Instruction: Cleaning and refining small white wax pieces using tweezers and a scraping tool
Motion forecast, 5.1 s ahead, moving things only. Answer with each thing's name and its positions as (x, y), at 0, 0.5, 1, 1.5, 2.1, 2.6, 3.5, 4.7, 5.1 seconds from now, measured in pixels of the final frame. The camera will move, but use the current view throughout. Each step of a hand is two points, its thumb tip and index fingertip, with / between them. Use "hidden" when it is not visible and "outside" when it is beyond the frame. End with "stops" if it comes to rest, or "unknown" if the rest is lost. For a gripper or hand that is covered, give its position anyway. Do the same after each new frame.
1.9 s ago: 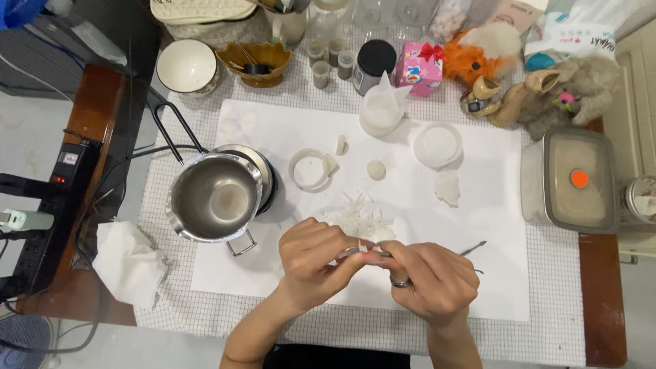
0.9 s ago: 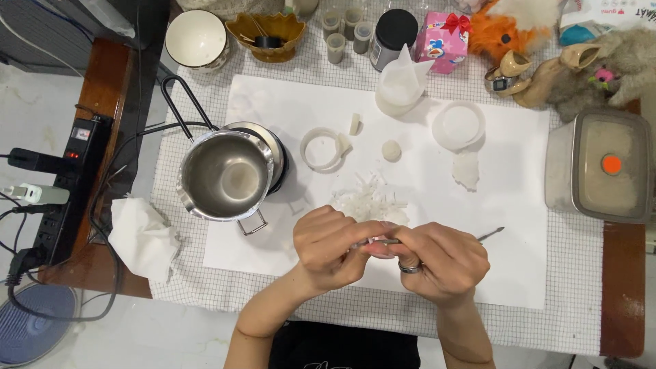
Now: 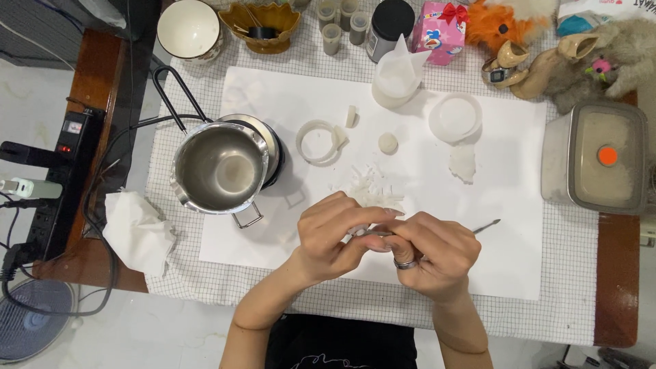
metal scraping tool: (382, 234) (379, 222) (380, 229) (378, 236) (384, 226) (399, 226) (396, 215) (392, 231) (392, 232)
small white wax piece: (362, 232) (359, 223) (356, 227) (355, 240) (361, 225) (371, 220) (367, 206) (371, 231) (370, 230)
left hand: (388, 243)/(393, 214) (377, 225)/(386, 210) (383, 233)/(393, 208) (377, 245)/(386, 222) (381, 225)/(383, 202) (396, 237)/(396, 204) (383, 214)/(392, 187) (389, 235)/(399, 206) (383, 233)/(392, 216)
right hand: (381, 234)/(382, 236) (381, 222)/(384, 227) (377, 229)/(376, 232) (382, 238)/(376, 234) (383, 225)/(386, 224) (397, 223)/(395, 224) (404, 217)/(396, 214) (388, 231)/(389, 230) (392, 230)/(393, 227)

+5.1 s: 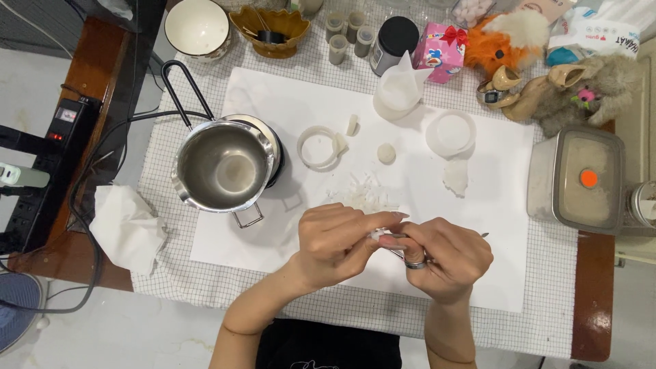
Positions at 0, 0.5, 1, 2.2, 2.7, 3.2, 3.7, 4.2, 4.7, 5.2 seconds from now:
metal scraping tool: (398, 236) (404, 228) (402, 235) (397, 243) (394, 245) (396, 242) (395, 239) (394, 249) (387, 249) (388, 238)
small white wax piece: (377, 234) (364, 223) (380, 230) (376, 241) (371, 248) (358, 234) (363, 234) (374, 244) (369, 249) (372, 237)
left hand: (390, 237)/(398, 220) (400, 236)/(399, 206) (402, 235)/(412, 211) (406, 251)/(412, 225) (390, 245)/(403, 236) (389, 258)/(389, 217) (382, 253)/(385, 224) (388, 261)/(396, 234) (383, 258)/(387, 238) (390, 239)/(391, 229)
right hand: (399, 234)/(398, 231) (410, 226)/(408, 228) (401, 231)/(402, 232) (399, 240)/(402, 248) (394, 245)/(394, 244) (400, 241)/(400, 236) (396, 239)/(396, 238) (395, 247)/(392, 243) (385, 249)/(383, 243) (391, 239)/(389, 234)

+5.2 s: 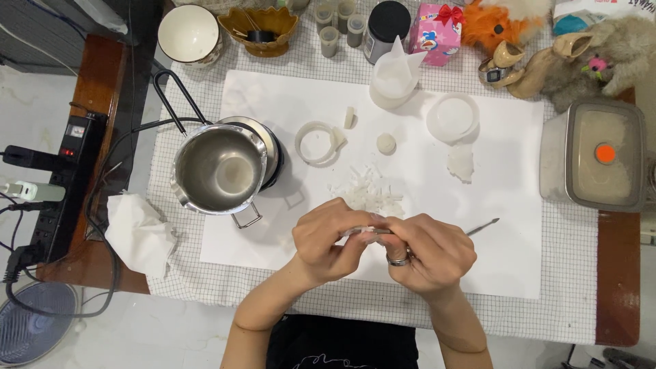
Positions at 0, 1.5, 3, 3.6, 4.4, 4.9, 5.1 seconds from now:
metal scraping tool: (379, 231) (380, 241) (386, 232) (383, 241) (402, 223) (397, 236) (395, 236)
left hand: (379, 231)/(381, 222) (375, 251)/(383, 236) (376, 233)/(369, 214) (369, 242)/(363, 222) (373, 228)/(367, 212) (385, 236)/(382, 217) (384, 235)/(380, 217)
right hand: (381, 232)/(381, 227) (379, 241)/(381, 234) (385, 231)/(387, 223) (379, 241)/(383, 229) (399, 226)/(403, 215) (394, 234)/(397, 225) (394, 234)/(398, 225)

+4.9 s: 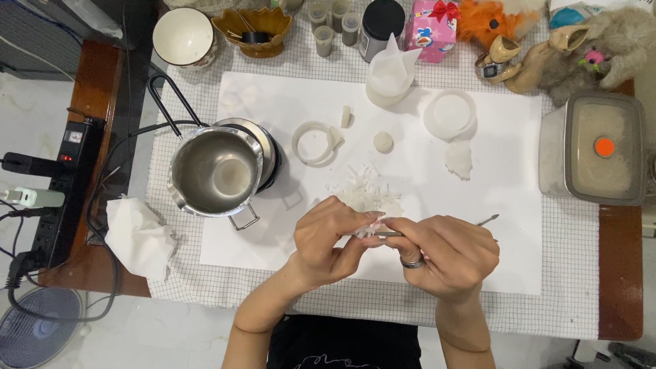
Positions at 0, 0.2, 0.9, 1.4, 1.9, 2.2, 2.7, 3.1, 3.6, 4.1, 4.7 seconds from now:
metal scraping tool: (392, 235) (390, 235) (392, 246) (388, 244) (384, 251) (381, 245) (403, 237) (389, 238) (387, 240) (379, 242) (384, 225)
small white wax piece: (367, 230) (361, 231) (366, 246) (365, 245) (357, 254) (354, 245) (350, 220) (364, 238) (361, 241) (356, 244) (359, 221)
left hand: (380, 235)/(377, 216) (379, 234)/(375, 216) (370, 239)/(377, 230) (362, 232)/(378, 229) (347, 241)/(368, 235) (362, 238)/(366, 231) (383, 247)/(372, 209) (375, 235)/(372, 225) (387, 251)/(376, 227) (361, 240)/(364, 232) (370, 222)/(367, 208)
right hand: (388, 233)/(392, 224) (388, 233)/(393, 224) (389, 249)/(389, 237) (403, 236)/(391, 233) (420, 240)/(382, 235) (383, 240)/(384, 231) (408, 240)/(404, 222) (394, 242)/(390, 224) (392, 246)/(384, 229) (385, 246)/(375, 232) (382, 223)/(388, 215)

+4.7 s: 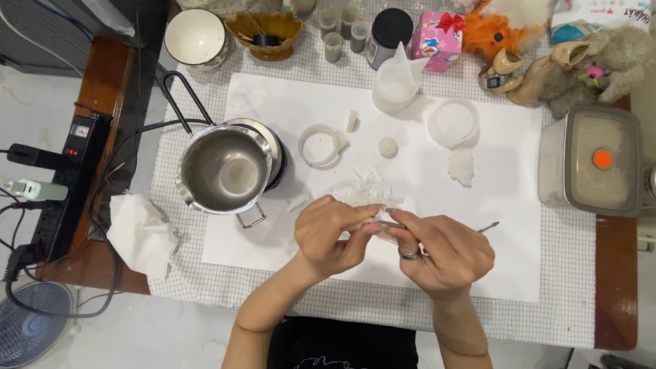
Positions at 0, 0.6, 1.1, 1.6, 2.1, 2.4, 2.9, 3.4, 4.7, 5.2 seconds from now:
metal scraping tool: (394, 225) (405, 231) (401, 238) (400, 242) (401, 236) (401, 241) (399, 251) (392, 249) (397, 240) (396, 243)
small white wax piece: (369, 220) (375, 225) (376, 234) (377, 240) (379, 231) (376, 238) (372, 253) (370, 249) (378, 239) (374, 242)
left hand: (380, 222)/(378, 209) (399, 244)/(395, 212) (390, 234)/(391, 226) (391, 240)/(391, 237) (398, 238)/(396, 219) (390, 237)/(393, 226) (352, 243)/(384, 234) (366, 239)/(381, 231) (391, 247)/(389, 224) (388, 249)/(385, 227)
right hand: (392, 223)/(397, 216) (404, 228)/(405, 221) (400, 234)/(404, 225) (398, 240)/(401, 230) (400, 236)/(404, 230) (397, 239)/(403, 230) (418, 233)/(403, 235) (407, 239)/(392, 237) (394, 241)/(394, 230) (391, 243)/(391, 235)

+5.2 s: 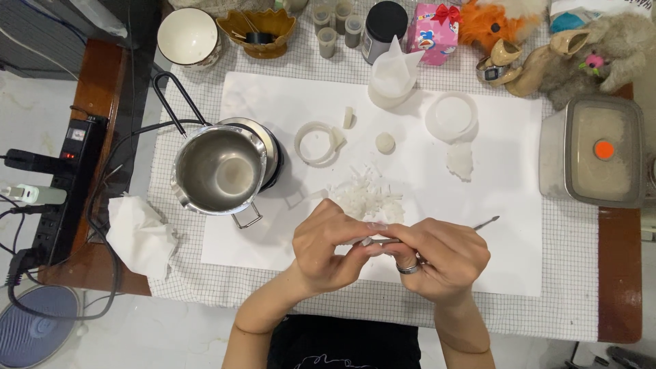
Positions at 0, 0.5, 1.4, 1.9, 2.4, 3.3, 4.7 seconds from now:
metal scraping tool: (390, 241) (386, 245) (384, 236) (385, 239) (383, 240) (388, 236) (388, 219)
small white wax piece: (367, 241) (366, 246) (369, 238) (367, 240) (363, 239) (363, 231) (361, 212)
left hand: (382, 248)/(378, 225) (377, 248)/(377, 229) (351, 227)/(380, 219) (383, 245)/(380, 222) (358, 227)/(370, 226) (366, 230)/(373, 221) (366, 209)/(371, 208)
right hand: (384, 241)/(384, 233) (380, 247)/(380, 236) (389, 241)/(383, 229) (381, 240)/(382, 230) (386, 245)/(383, 225) (398, 227)/(395, 220) (382, 218)/(392, 203)

